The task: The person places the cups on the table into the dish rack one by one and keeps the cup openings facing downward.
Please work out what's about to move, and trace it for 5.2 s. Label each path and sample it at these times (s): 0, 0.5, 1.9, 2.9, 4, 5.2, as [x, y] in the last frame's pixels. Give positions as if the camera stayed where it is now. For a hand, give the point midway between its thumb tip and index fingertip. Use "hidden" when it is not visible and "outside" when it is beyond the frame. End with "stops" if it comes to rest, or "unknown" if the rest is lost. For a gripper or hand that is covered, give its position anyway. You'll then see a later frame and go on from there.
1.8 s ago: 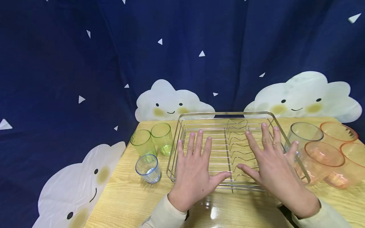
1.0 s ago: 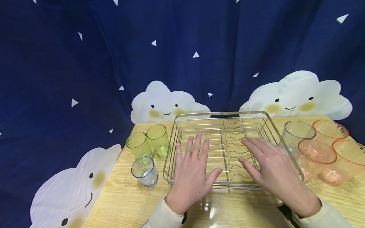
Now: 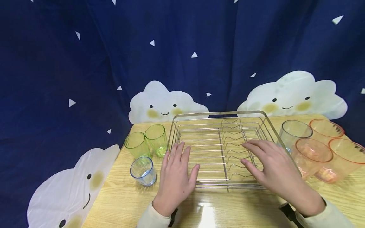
left hand: [196, 156] [188, 158] [168, 156] stops
right hand: [243, 151] [253, 150] [278, 143] [305, 137] [309, 139] [304, 144]

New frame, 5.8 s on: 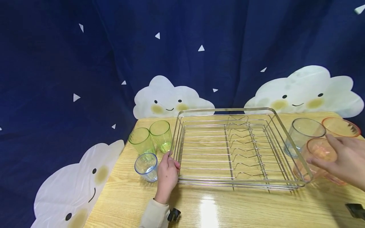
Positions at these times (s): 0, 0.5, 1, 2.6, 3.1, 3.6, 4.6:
tall translucent pink cup: [317, 158] [320, 157] [324, 155] hidden hidden hidden [280, 153]
left hand: [172, 154] [172, 153] [172, 153] [172, 153] [173, 152] [184, 152] [214, 156]
right hand: [316, 143] [328, 142] [331, 143] unknown

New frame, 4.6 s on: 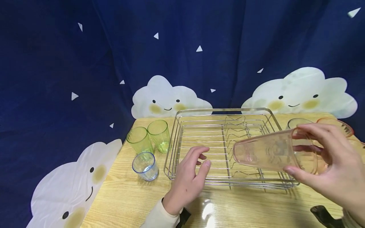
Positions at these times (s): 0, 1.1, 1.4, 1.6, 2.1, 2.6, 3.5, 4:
tall translucent pink cup: [274, 151] [252, 160] [246, 161] [242, 160] [231, 161] [229, 162] [222, 162] [221, 163]
left hand: [211, 155] [212, 153] [214, 154] [212, 153] [206, 152] [204, 151] [195, 152] [194, 152]
right hand: [290, 149] [270, 158] [263, 158] [259, 158] [255, 157] [258, 155] [282, 146] [284, 145]

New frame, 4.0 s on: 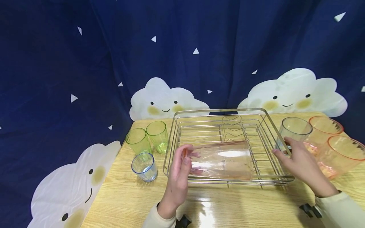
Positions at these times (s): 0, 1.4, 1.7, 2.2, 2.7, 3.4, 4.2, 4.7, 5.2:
tall translucent pink cup: [219, 160] [199, 131] [195, 121] [189, 110] [187, 108] [184, 113] [185, 118] [186, 120] [187, 124]
left hand: [192, 150] [182, 118] [180, 108] [178, 97] [177, 95] [179, 98] [182, 105] [185, 107] [188, 114]
right hand: [279, 142] [287, 143] stops

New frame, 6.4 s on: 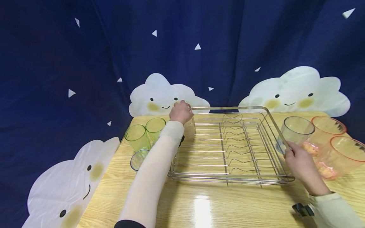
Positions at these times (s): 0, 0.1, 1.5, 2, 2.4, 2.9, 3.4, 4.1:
left hand: [188, 108] [188, 108] [184, 104] [178, 128] [176, 141] [175, 147] [172, 147] [171, 151]
right hand: [287, 143] [287, 143] [288, 144] [288, 144] [288, 143] [287, 143] [289, 145] [301, 144]

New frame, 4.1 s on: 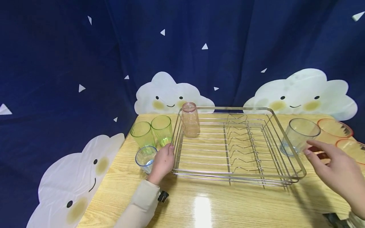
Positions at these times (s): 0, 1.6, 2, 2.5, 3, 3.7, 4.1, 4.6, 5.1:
right hand: [306, 145] [326, 116] [321, 113] [312, 121] [308, 123] [301, 125] [298, 127] stops

